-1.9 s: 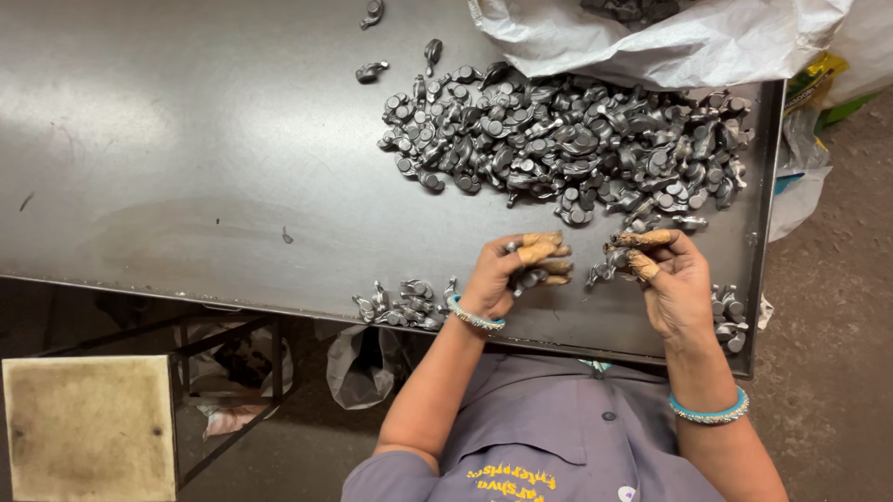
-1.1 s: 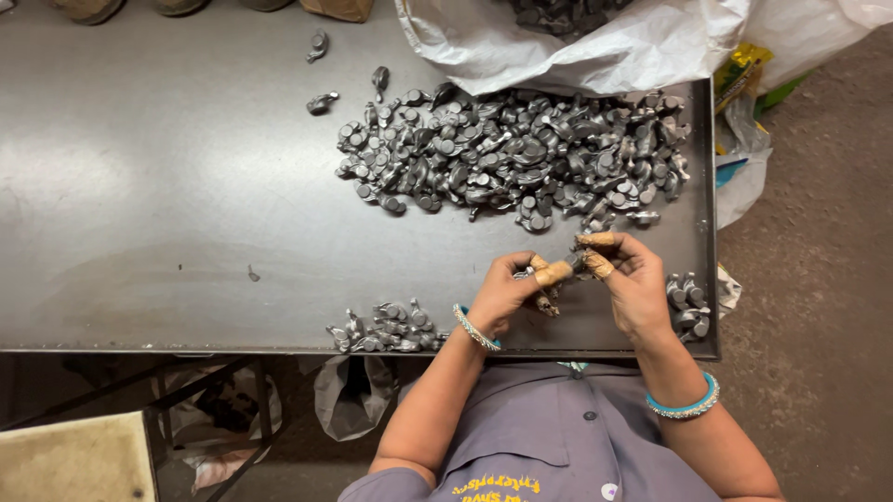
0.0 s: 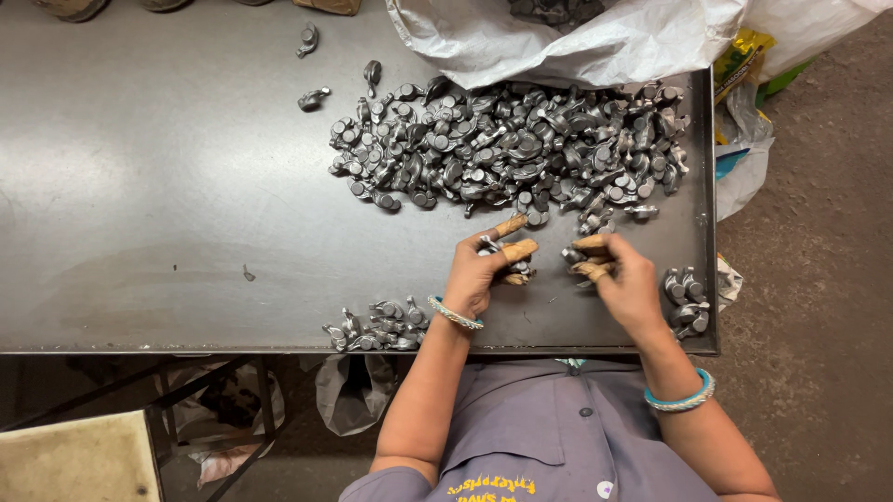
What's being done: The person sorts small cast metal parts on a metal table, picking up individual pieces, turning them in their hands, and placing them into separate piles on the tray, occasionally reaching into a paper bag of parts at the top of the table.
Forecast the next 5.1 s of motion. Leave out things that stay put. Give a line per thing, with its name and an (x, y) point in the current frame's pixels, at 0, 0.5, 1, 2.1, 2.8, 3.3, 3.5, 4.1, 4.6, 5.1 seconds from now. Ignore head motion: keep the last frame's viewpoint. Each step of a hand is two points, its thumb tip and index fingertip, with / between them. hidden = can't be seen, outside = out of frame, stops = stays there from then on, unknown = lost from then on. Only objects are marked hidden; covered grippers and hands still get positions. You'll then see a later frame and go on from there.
small heap of cast metal parts: (377, 326) (377, 326) (377, 326) (377, 326) (377, 326) (374, 329) (358, 331) (297, 312) (275, 320) (275, 320)
handful of cast metal parts: (505, 259) (536, 277) (550, 111) hidden hidden hidden hidden hidden hidden hidden
cast metal rocker arm: hidden hidden (549, 240) (596, 257) (607, 261) (573, 279) hidden hidden hidden hidden
cluster of cast metal parts: hidden hidden (385, 189) (411, 207) (530, 241) (518, 243) (518, 243) (518, 243) (518, 243) hidden
cast metal rocker arm: hidden hidden hidden hidden hidden hidden hidden (551, 245) (571, 257) (579, 268)
left hand: (519, 248)/(520, 224) (538, 244)/(549, 252) (527, 66)/(554, 62) (429, 233)/(397, 178) (530, 266)/(508, 224) (497, 322)/(479, 297) (470, 322)/(458, 306) (346, 304)/(333, 296) (507, 283)/(491, 257) (555, 270)/(556, 265)
right hand: (587, 266)/(581, 244) (598, 265)/(580, 250) (558, 262)/(557, 231) (608, 259)/(594, 237) (624, 261)/(603, 246) (585, 279)/(570, 279) (640, 200)/(636, 171) (555, 248)/(550, 232) (592, 261)/(584, 240) (600, 270)/(584, 254)

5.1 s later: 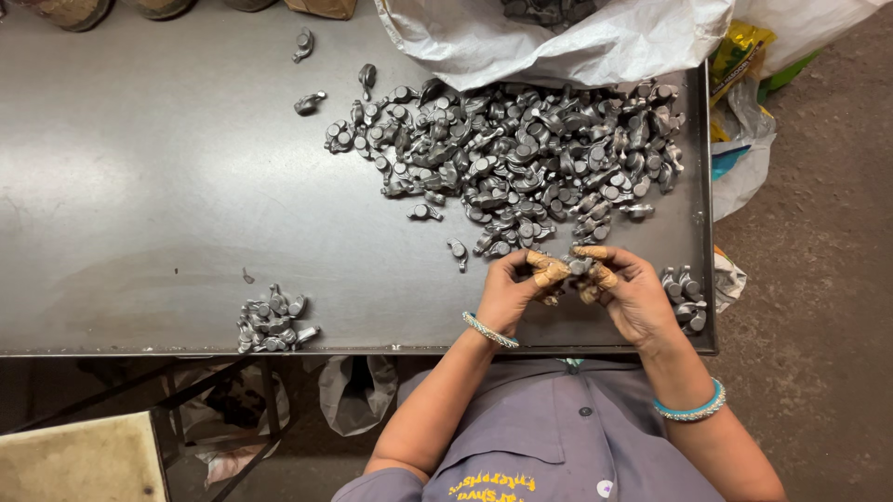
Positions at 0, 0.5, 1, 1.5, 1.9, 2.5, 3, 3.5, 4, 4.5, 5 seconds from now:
handful of cast metal parts: hidden (511, 269) (527, 280) (531, 291) (504, 281) (547, 285) (519, 289) (478, 279) (529, 291) (481, 281) (520, 286)
cast metal rocker arm: hidden (563, 265) (599, 263) (564, 256) hidden hidden hidden hidden hidden hidden hidden
cast metal rocker arm: hidden hidden hidden hidden (577, 256) (576, 267) (551, 254) hidden hidden hidden hidden
cast metal rocker arm: hidden hidden hidden hidden hidden hidden hidden (563, 260) (550, 288) hidden hidden
cast metal rocker arm: hidden hidden hidden hidden hidden hidden hidden hidden hidden (546, 225) (545, 262)
left hand: (553, 270)/(555, 265) (528, 269)/(525, 256) (546, 281)/(548, 261) (529, 264)/(546, 274) (527, 280)/(524, 256) (550, 270)/(560, 269) (516, 262)/(530, 259) (480, 267)/(483, 252) (517, 256)/(542, 263) (477, 261)/(486, 255) (511, 268)/(525, 256)
right hand: (598, 269)/(582, 253) (559, 289)/(565, 250) (608, 281)/(620, 257) (575, 273)/(574, 247) (573, 260)/(577, 240) (594, 266)/(582, 252) (560, 269)/(567, 244) (574, 265)/(580, 231) (565, 281)/(554, 266) (551, 235)/(552, 212) (564, 265)/(549, 253)

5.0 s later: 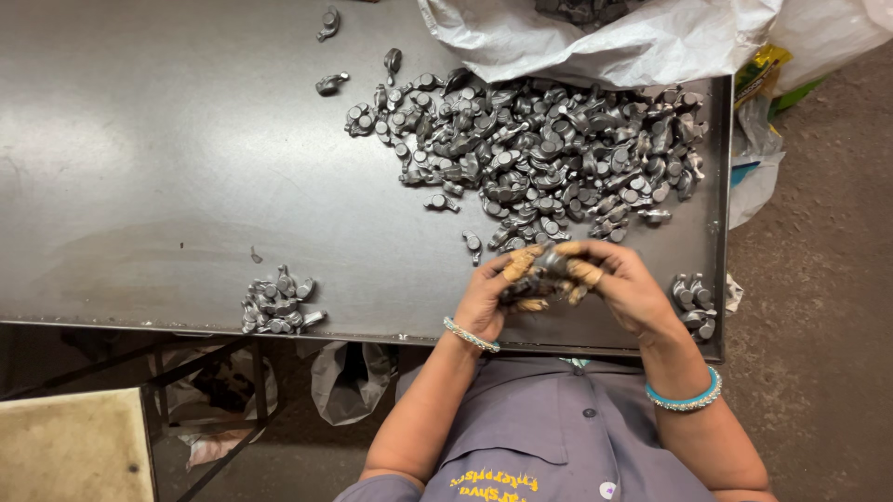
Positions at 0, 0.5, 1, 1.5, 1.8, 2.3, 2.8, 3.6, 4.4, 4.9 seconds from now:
handful of cast metal parts: (527, 284) (545, 123) hidden hidden hidden hidden hidden hidden hidden hidden
handful of cast metal parts: hidden hidden hidden hidden (485, 262) (462, 258) (503, 273) (498, 276) (519, 272) (489, 275)
cast metal rocker arm: hidden (548, 252) (567, 259) (568, 268) hidden hidden hidden hidden hidden hidden
cast metal rocker arm: hidden hidden hidden hidden (547, 232) (575, 266) (587, 265) (565, 263) hidden hidden
cast metal rocker arm: hidden hidden hidden hidden hidden hidden hidden hidden (584, 259) (525, 240)
left hand: (519, 266)/(534, 255) (521, 79)/(554, 75) (544, 205)/(541, 178) (525, 261)/(542, 258) (510, 253)/(509, 242) (472, 262)/(469, 239) (526, 276)/(517, 256) (522, 272)/(522, 247) (541, 267)/(537, 261) (497, 251)/(503, 242)
right hand: (573, 266)/(559, 253) (541, 276)/(542, 244) (577, 265)/(575, 246) (587, 264)/(566, 257) (553, 244)/(545, 216) (596, 280)/(584, 262) (588, 276)/(593, 253) (570, 288)/(577, 251) (598, 268)/(593, 250) (547, 266)/(541, 240)

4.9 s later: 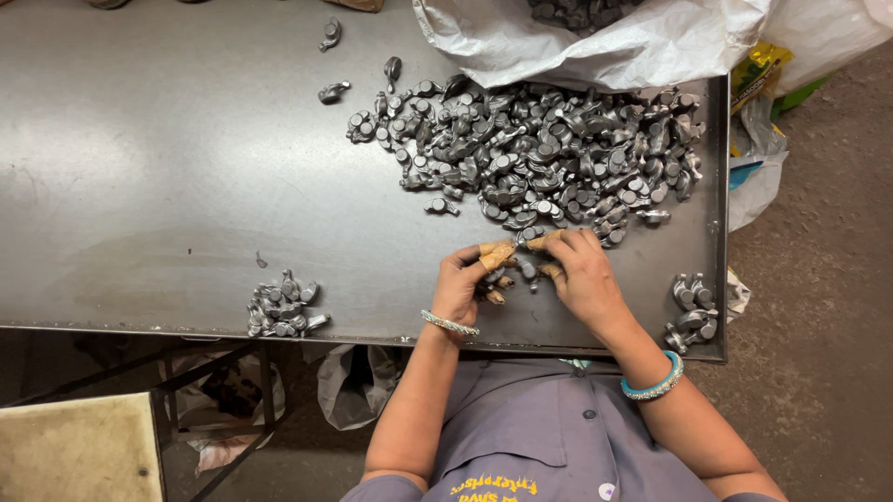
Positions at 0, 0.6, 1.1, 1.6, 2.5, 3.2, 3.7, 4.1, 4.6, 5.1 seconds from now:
handful of cast metal parts: (491, 278) (534, 282) (520, 283) (506, 272) (567, 73) hidden hidden hidden hidden hidden
cast metal rocker arm: hidden (593, 256) (553, 253) hidden hidden hidden hidden hidden hidden hidden
cluster of cast metal parts: hidden hidden hidden (435, 176) (435, 176) (446, 196) (513, 240) (522, 234) (522, 234) hidden
cast metal rocker arm: hidden hidden hidden hidden (539, 278) (574, 264) (586, 264) (582, 273) (539, 292) hidden
left hand: (498, 254)/(504, 245) (540, 263)/(551, 247) (509, 247)/(532, 252) (488, 239)/(514, 250) (547, 62)/(557, 28) (460, 225)/(443, 176) (553, 282)/(536, 249) (555, 283)/(555, 264) (534, 259)/(548, 256) (547, 323)/(531, 268)
right hand: (549, 268)/(542, 243) (609, 267)/(599, 246) (561, 255)/(564, 231) (586, 245)/(578, 229) (549, 272)/(558, 242) (590, 263)/(599, 248) (605, 266)/(614, 250) (601, 272)/(601, 255) (567, 280)/(562, 259) (585, 272)/(566, 242)

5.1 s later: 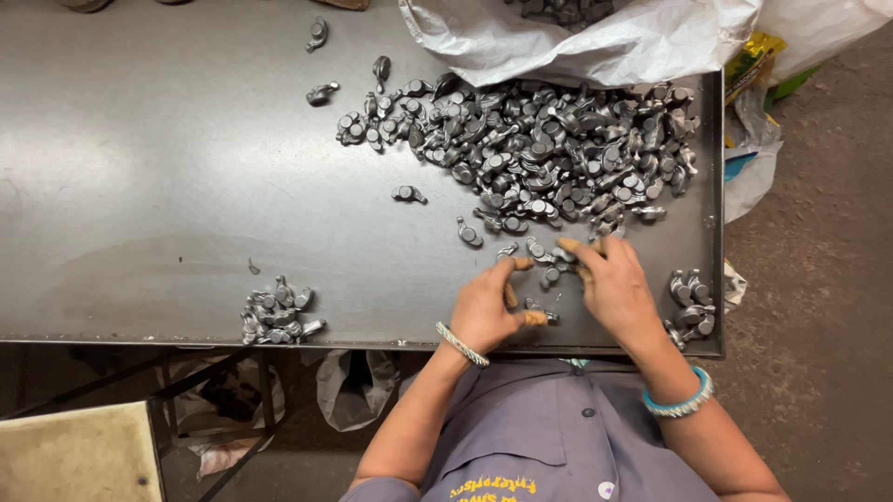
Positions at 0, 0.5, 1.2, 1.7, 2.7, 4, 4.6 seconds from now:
handful of cast metal parts: hidden hidden hidden hidden hidden (531, 304) (469, 276)
cast metal rocker arm: (551, 276) (549, 275) (585, 276) (578, 281) (329, 313) stops
cast metal rocker arm: hidden hidden hidden hidden (568, 249) (550, 292) hidden
left hand: (544, 322)/(527, 267) (538, 316)/(530, 280) (570, 294)/(561, 274) (560, 294)/(558, 276) (414, 267)/(391, 264) (531, 263)/(550, 289) (489, 278)/(482, 255)
right hand: (582, 270)/(562, 239) (569, 269)/(566, 237) (600, 282)/(593, 257) (594, 286)/(586, 264) (575, 254)/(584, 228) (569, 291)/(562, 272) (604, 270)/(599, 242)

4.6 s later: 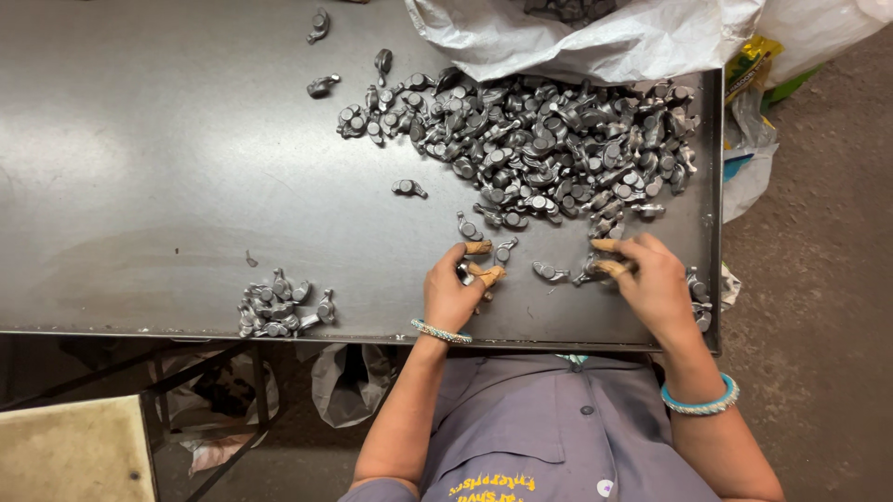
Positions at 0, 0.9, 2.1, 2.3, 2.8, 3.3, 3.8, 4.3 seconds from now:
handful of cast metal parts: (467, 272) (511, 274) (516, 286) (529, 288) (382, 224) (473, 247) (515, 274) (491, 280)
cast metal rocker arm: (592, 268) (626, 259) hidden hidden hidden hidden hidden hidden
cast metal rocker arm: hidden hidden (588, 267) (549, 279) hidden hidden hidden hidden
cast metal rocker arm: hidden hidden hidden hidden (546, 243) (594, 264) (596, 273) (632, 285)
left hand: (487, 274)/(480, 251) (539, 273)/(536, 243) (522, 262)/(533, 254) (533, 266)/(542, 255) (410, 207)/(375, 182) (499, 254)/(481, 225) (541, 286)/(534, 258) (521, 286)/(522, 257)
right hand: (602, 268)/(597, 240) (643, 259)/(632, 243) (602, 255)/(587, 251) (563, 272)/(555, 266) (527, 258)/(549, 228) (611, 263)/(597, 247) (598, 284)/(615, 262) (643, 297)/(649, 278)

